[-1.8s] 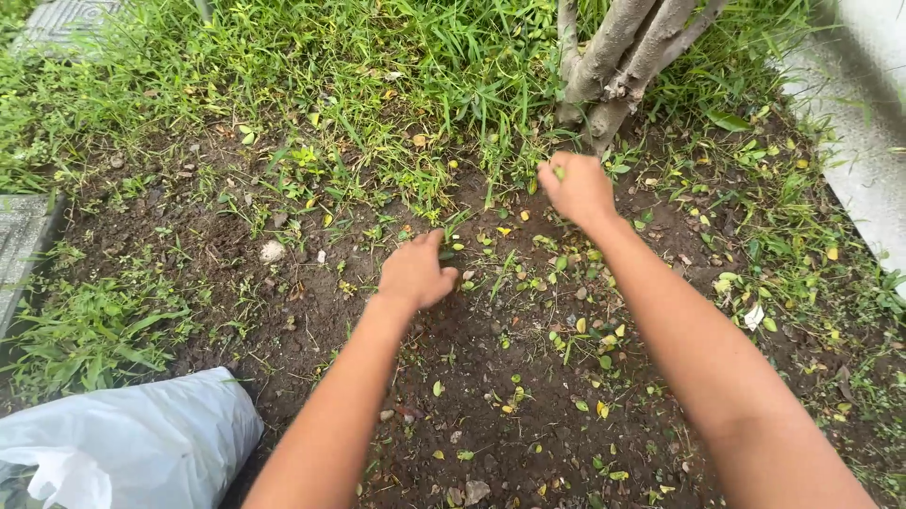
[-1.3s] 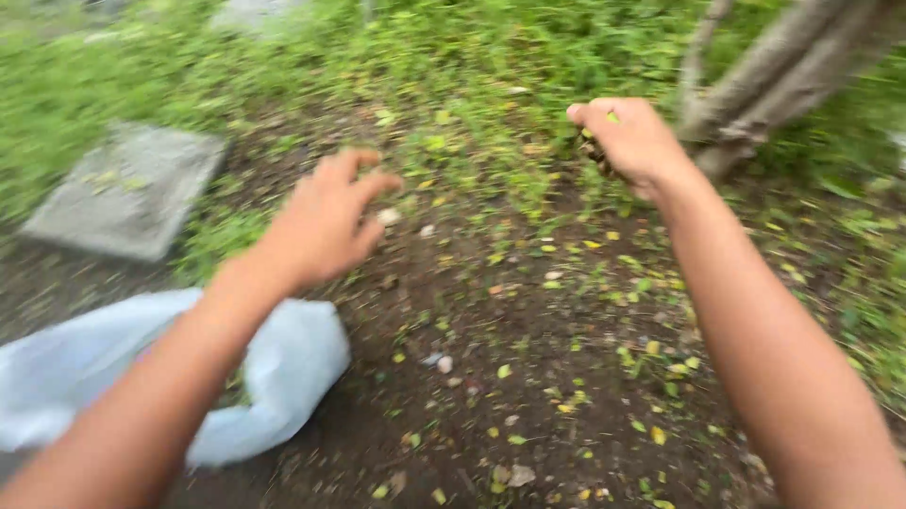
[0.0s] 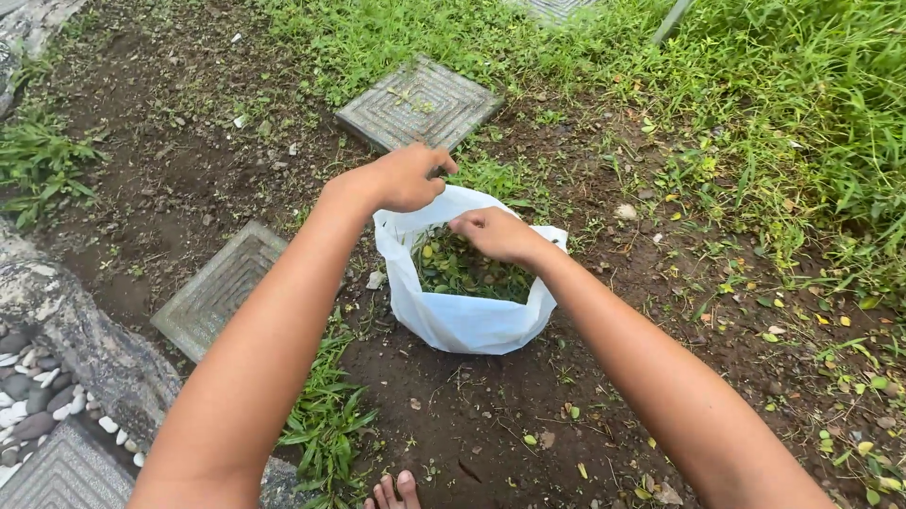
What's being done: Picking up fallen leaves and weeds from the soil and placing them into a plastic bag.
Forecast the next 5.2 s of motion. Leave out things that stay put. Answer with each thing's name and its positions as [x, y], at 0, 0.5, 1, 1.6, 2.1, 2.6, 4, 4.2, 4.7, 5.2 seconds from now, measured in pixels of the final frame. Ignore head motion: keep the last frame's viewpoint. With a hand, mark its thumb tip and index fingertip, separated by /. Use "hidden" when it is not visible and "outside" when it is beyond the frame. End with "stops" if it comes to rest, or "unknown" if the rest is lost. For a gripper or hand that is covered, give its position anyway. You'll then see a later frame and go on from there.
white plastic bag: [467, 276] [454, 279] [465, 270] [539, 184] [615, 185] [622, 181] [645, 160] [648, 164] [649, 150] [640, 153]
handful of weeds with dangling roots: hidden hidden hidden hidden [821, 248] [784, 244] [886, 99] [685, 105] [663, 121] hidden
left hand: [438, 189]/[451, 169] [436, 199]/[446, 179] [405, 208]/[406, 191] [482, 84]/[474, 98] [569, 128]/[574, 124] [602, 145]/[603, 138] [635, 55]/[639, 58] [645, 44]/[648, 45] [625, 67]/[628, 69] [589, 79]/[594, 77]
right hand: [457, 225]/[450, 226] [467, 245]/[480, 243] [510, 241]/[512, 218] [682, 144]/[669, 103] [872, 186]/[888, 158] [749, 243]/[768, 282] [878, 47]/[876, 120] [662, 91]/[678, 129] [643, 99]/[671, 129] [732, 78]/[727, 74]

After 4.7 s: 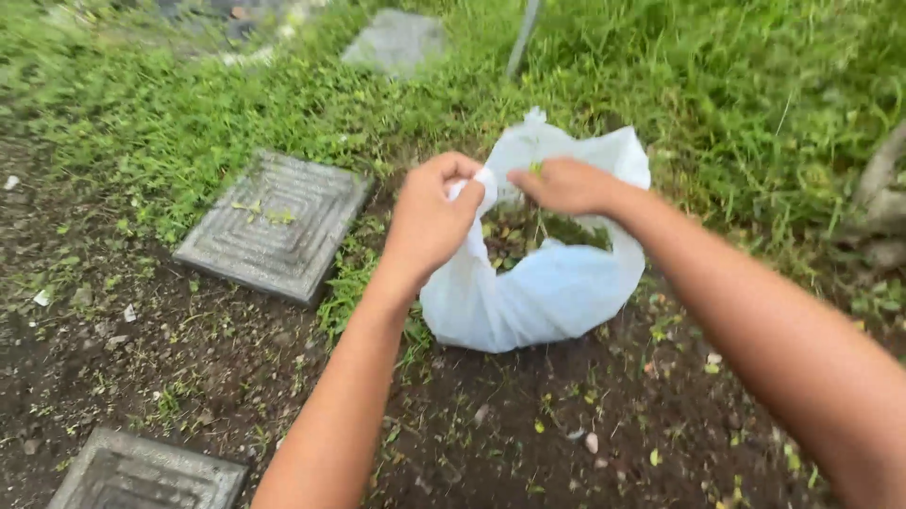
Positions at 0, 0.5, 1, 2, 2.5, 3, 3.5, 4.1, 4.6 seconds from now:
thin green weed sprig: hidden hidden [658, 306] [699, 267] [700, 300] [702, 304] [688, 248] [502, 187] hidden
small pinch of leaves: hidden hidden hidden hidden hidden [585, 343] [670, 264] hidden hidden
left hand: [478, 184]/[482, 180] [444, 198]/[449, 189] [448, 189]/[454, 178] [607, 334]/[583, 313] [594, 328]/[581, 327] [583, 345]/[574, 349] [689, 260]/[664, 271] [515, 238]/[494, 224] [635, 389]/[624, 376]
right hand: [510, 178]/[548, 195] [591, 177]/[584, 167] [661, 349]/[643, 308] [738, 269]/[736, 262] [733, 301]/[729, 294] [735, 308]/[730, 301] [727, 255]/[725, 250] [535, 222]/[536, 197] [667, 220]/[664, 208]

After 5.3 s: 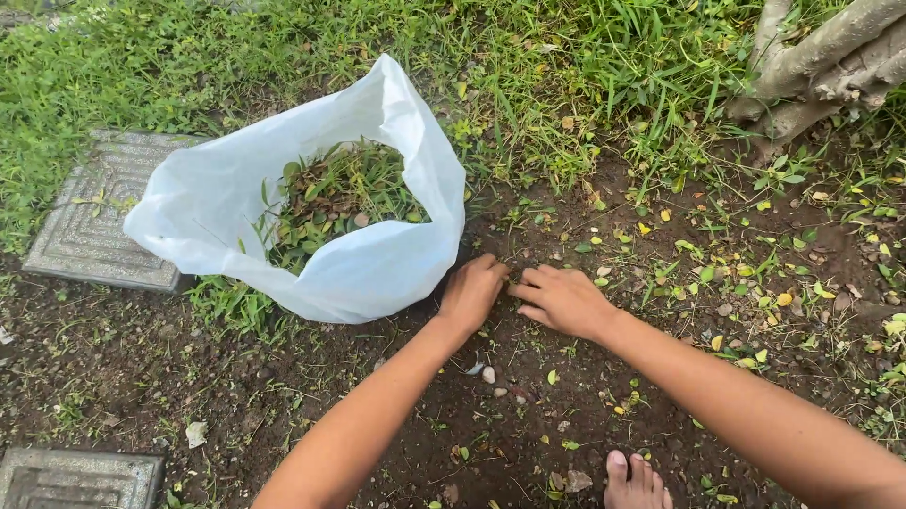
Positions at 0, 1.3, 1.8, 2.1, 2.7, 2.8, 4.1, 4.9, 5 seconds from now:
small tuft of yellow-green weeds: hidden hidden hidden [563, 172] [569, 162] [568, 158] [371, 94] hidden hidden
left hand: [498, 282]/[503, 273] [338, 203]/[330, 184] [250, 172]/[254, 182] [217, 185]/[243, 203] [272, 186]/[297, 200] [273, 187]/[297, 198] [215, 187]/[232, 196] [277, 197]/[260, 192] [283, 186]/[272, 185]
right hand: [522, 314]/[513, 291] [504, 171]/[508, 166] [327, 221]/[283, 175] [518, 98]/[518, 61] [539, 166]/[574, 196] [547, 161]/[572, 198] [345, 84]/[388, 135] [296, 208]/[274, 164] [323, 206]/[305, 172]

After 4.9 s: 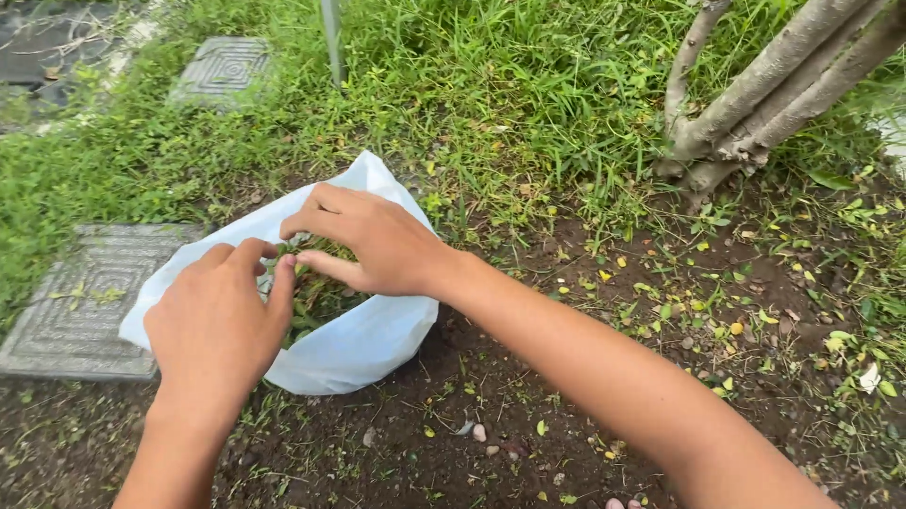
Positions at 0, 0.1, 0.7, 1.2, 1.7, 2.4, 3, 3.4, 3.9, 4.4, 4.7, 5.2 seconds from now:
white plastic bag: [311, 283] [311, 283] [311, 283] [311, 283] [311, 283] [311, 283] [311, 283] [335, 293] [326, 318] [320, 310] [316, 301] [324, 295]
bunch of long grass: hidden hidden [612, 171] [612, 171] [614, 181] [639, 225] [336, 113] [241, 247] [241, 316] [230, 308] hidden hidden
left hand: [288, 265]/[270, 263] [294, 255]/[283, 255] [346, 217]/[349, 221] [360, 219]/[362, 224] [353, 240]/[352, 246] [336, 252]/[327, 254] [244, 280]/[232, 284] [219, 311]/[201, 303] [181, 319]/[173, 283] [188, 318]/[179, 257] [201, 318]/[181, 259] [342, 292]/[314, 260]
right hand: [308, 272]/[289, 236] [332, 269]/[317, 241] [536, 224]/[528, 205] [573, 193]/[597, 166] [605, 200]/[614, 220] [623, 196]/[640, 235] outside/[430, 12] [311, 175]/[316, 227] [310, 301]/[326, 282] [279, 269]/[307, 262] [303, 276]/[304, 238] [308, 249]/[264, 250]

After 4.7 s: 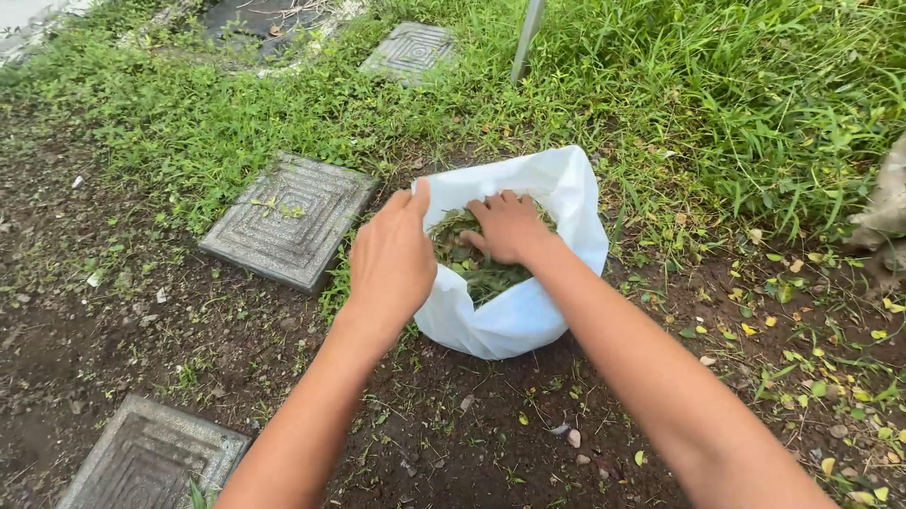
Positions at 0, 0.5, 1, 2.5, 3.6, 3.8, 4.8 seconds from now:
white plastic bag: [507, 254] [494, 256] [496, 245] [484, 257] stops
left hand: [419, 237]/[422, 184] [509, 258]/[496, 222] [530, 269]/[515, 213] [546, 266]/[523, 231] [488, 281]/[518, 235] [490, 282]/[519, 239] [517, 256]/[499, 220]
right hand: [466, 236]/[473, 204] [518, 207]/[479, 197] [573, 175]/[614, 174] [707, 146]/[701, 170] [576, 240]/[568, 207] [566, 222]/[561, 190] [561, 192]/[589, 167]

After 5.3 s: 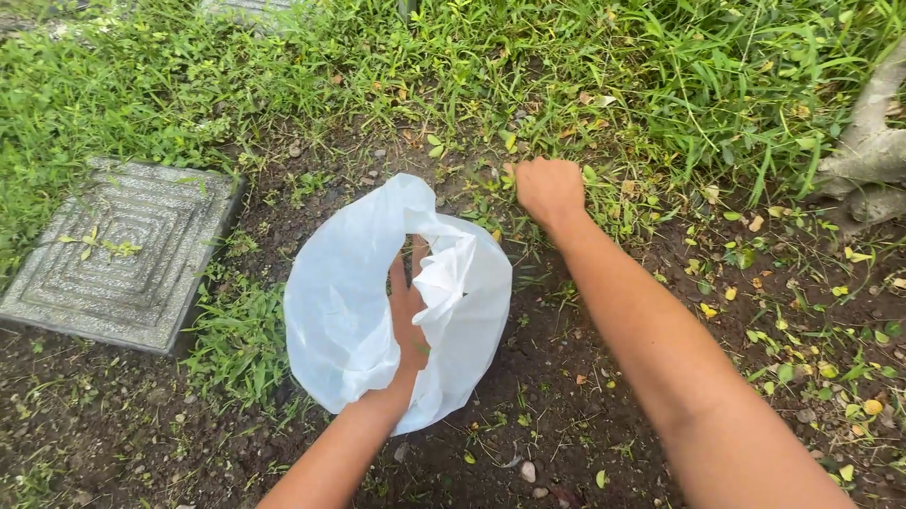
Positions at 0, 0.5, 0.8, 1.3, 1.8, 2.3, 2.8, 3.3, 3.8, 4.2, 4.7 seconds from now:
white plastic bag: [396, 304] [396, 304] [396, 304] [396, 304] [405, 322] [423, 308] [422, 328] [401, 345] [413, 292] [424, 273] [413, 278]
handful of weeds with a bright green leaf: [535, 167] [543, 206] [675, 197] [730, 202] [367, 345] hidden hidden hidden hidden hidden hidden
left hand: [447, 281]/[416, 237] [438, 275]/[421, 232] [451, 322]/[436, 262] [415, 339]/[398, 290] [321, 365]/[319, 332] [315, 358]/[311, 347] [321, 338]/[316, 317] [374, 320]/[350, 298] [450, 318]/[441, 259] [444, 325]/[439, 263] [445, 324]/[437, 265]
right hand: [507, 169]/[528, 184] [533, 193]/[551, 205] [650, 177]/[665, 205] [658, 112]/[658, 224] [330, 355]/[382, 345] [388, 323]/[380, 260] [410, 311]/[366, 292] [403, 320]/[378, 254] [436, 290]/[416, 229] [624, 145]/[462, 101] [560, 251]/[546, 73]

